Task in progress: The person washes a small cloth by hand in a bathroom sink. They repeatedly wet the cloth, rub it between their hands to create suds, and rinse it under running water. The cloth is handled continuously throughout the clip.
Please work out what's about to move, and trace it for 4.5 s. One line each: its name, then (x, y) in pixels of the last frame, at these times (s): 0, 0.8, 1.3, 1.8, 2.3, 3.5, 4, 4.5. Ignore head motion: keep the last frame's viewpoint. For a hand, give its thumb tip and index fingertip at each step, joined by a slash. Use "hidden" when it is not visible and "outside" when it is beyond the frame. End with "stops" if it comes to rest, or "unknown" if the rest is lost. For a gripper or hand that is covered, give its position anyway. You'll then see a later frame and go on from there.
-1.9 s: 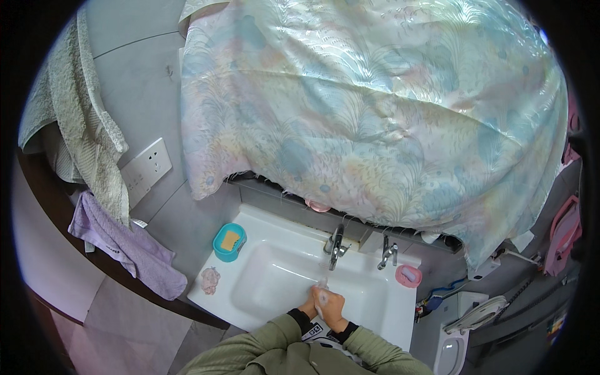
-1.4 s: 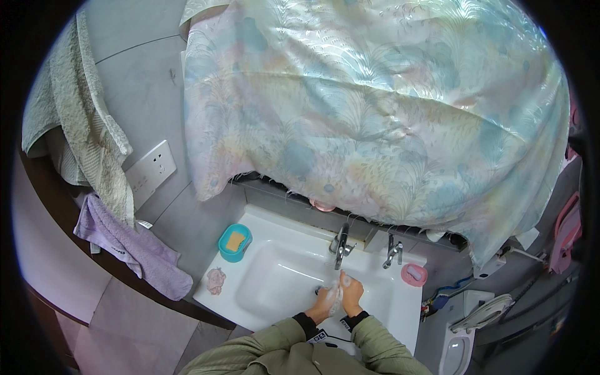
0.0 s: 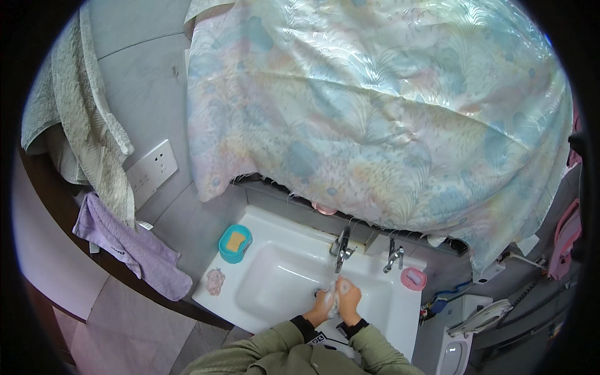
small pale grey cloth: (334, 302) (328, 297) (337, 300) (330, 298) (336, 299) (336, 287) stops
left hand: (333, 285)/(337, 294) (331, 281)/(335, 289) (333, 284)/(337, 290) (336, 282)/(339, 289) (334, 283)/(341, 288) (326, 279)/(328, 286) stops
right hand: (334, 284)/(335, 288) (327, 287)/(328, 283) (335, 283)/(336, 286) (330, 283)/(331, 288) (344, 279)/(343, 286) (350, 279)/(341, 276) (349, 280)/(342, 277) (356, 280)/(344, 274)

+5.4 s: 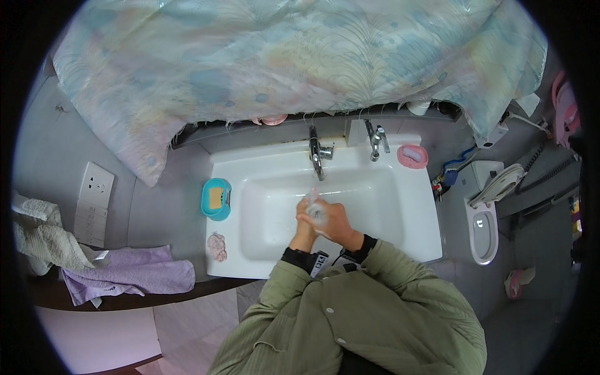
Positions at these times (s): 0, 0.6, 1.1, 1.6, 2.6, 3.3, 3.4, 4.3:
small pale grey cloth: (316, 214) (318, 215) (330, 212) (320, 207) (319, 204) (326, 204) (327, 205) (331, 207)
left hand: (311, 191)/(318, 196) (316, 193)/(327, 199) (320, 193)/(327, 194) (309, 184)/(324, 188) (313, 187)/(323, 194) (318, 189)/(328, 193) (321, 190)/(329, 197) (326, 191)/(331, 195)

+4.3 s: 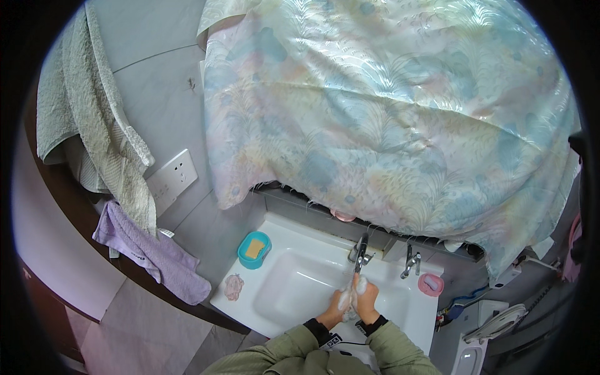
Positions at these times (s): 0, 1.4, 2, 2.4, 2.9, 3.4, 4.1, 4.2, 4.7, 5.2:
small pale grey cloth: (351, 302) (347, 290) (338, 302) (343, 302) (338, 302) (349, 302) (350, 302) (343, 304) (349, 300) (341, 304)
left hand: (350, 288)/(353, 293) (343, 285)/(334, 287) (345, 286)/(349, 288) (345, 285)/(349, 295) (338, 281)/(347, 287) (350, 292)/(353, 298) (349, 287)/(349, 298) (352, 289)/(352, 298) (346, 287)/(347, 297) (348, 285)/(349, 292)
right hand: (348, 285)/(350, 292) (374, 278)/(367, 278) (334, 292)/(342, 295) (344, 283)/(348, 291) (340, 289)/(342, 295) (347, 282)/(353, 290) (350, 284)/(346, 297) (347, 283)/(345, 296) (350, 281)/(349, 297) (341, 289)/(344, 297)

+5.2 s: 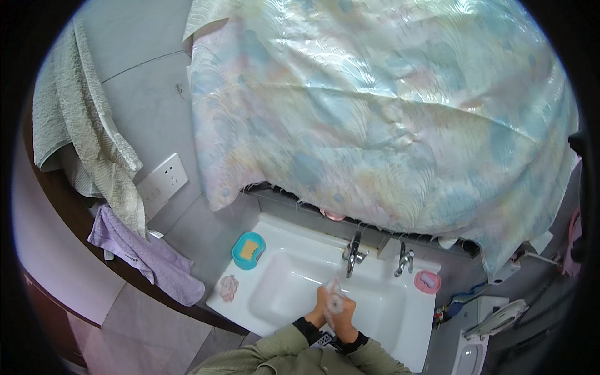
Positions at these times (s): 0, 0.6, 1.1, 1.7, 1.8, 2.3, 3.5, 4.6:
small pale grey cloth: (334, 304) (343, 301) (328, 301) (335, 301) (325, 305) (338, 302) (321, 307) (340, 281)
left hand: (340, 284)/(342, 291) (339, 282)/(341, 291) (337, 283)/(340, 291) (332, 283)/(339, 290) (334, 283)/(341, 290) (333, 286)/(338, 294) (328, 281)/(333, 288) (313, 267)/(322, 271)
right hand: (333, 288)/(337, 296) (343, 283)/(346, 294) (326, 295)/(333, 297) (334, 287)/(337, 297) (330, 290)/(335, 298) (338, 287)/(340, 293) (317, 295)/(325, 303) (373, 274)/(367, 277)

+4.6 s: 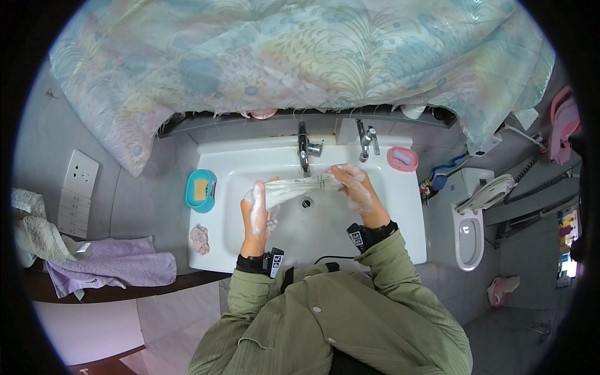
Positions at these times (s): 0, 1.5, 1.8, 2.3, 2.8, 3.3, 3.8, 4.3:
small pale grey cloth: (298, 187) (299, 199) (305, 195) (309, 192) (302, 205) (317, 208) (308, 206) (313, 201)
left hand: (261, 183)/(275, 182) (298, 190)/(298, 189) (292, 191)/(289, 192) (290, 177)/(290, 176) (293, 179)/(300, 193) (309, 192)/(315, 199) (303, 185)/(313, 194) (309, 186)/(316, 192)
right hand: (334, 168)/(329, 173) (306, 192)/(308, 191) (317, 188)/(320, 186) (320, 175)/(315, 176) (298, 197)/(302, 197) (307, 186)/(312, 195) stops

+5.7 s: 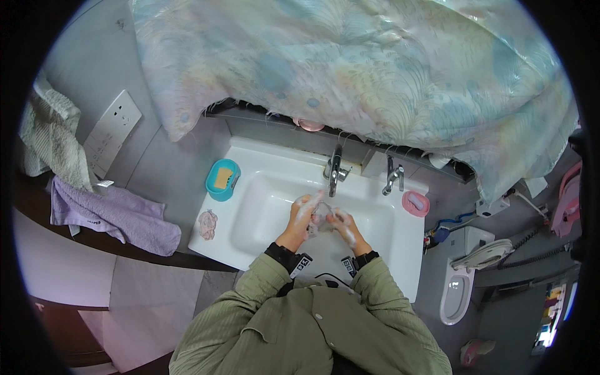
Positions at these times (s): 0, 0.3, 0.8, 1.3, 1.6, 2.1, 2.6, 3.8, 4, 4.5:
small pale grey cloth: (320, 216) (316, 232) (329, 230) (330, 227) (334, 229) (324, 220) (336, 225) (313, 223) (328, 226) (307, 220)
left hand: (318, 193)/(316, 205) (318, 217)/(322, 222) (322, 221)/(327, 218) (327, 212)/(334, 213) (332, 225)/(334, 217) (329, 214)/(332, 212) (326, 214)/(333, 215) (317, 206)/(329, 210) (324, 210)/(331, 216) (316, 205)/(324, 213)
right hand: (330, 215)/(328, 215) (318, 222)/(318, 222) (326, 213)/(330, 218) (326, 211)/(331, 215) (329, 206)/(334, 217) (327, 208)/(331, 216) (329, 206)/(331, 215) (316, 211)/(322, 216) (330, 204)/(330, 213) (315, 206)/(324, 210)

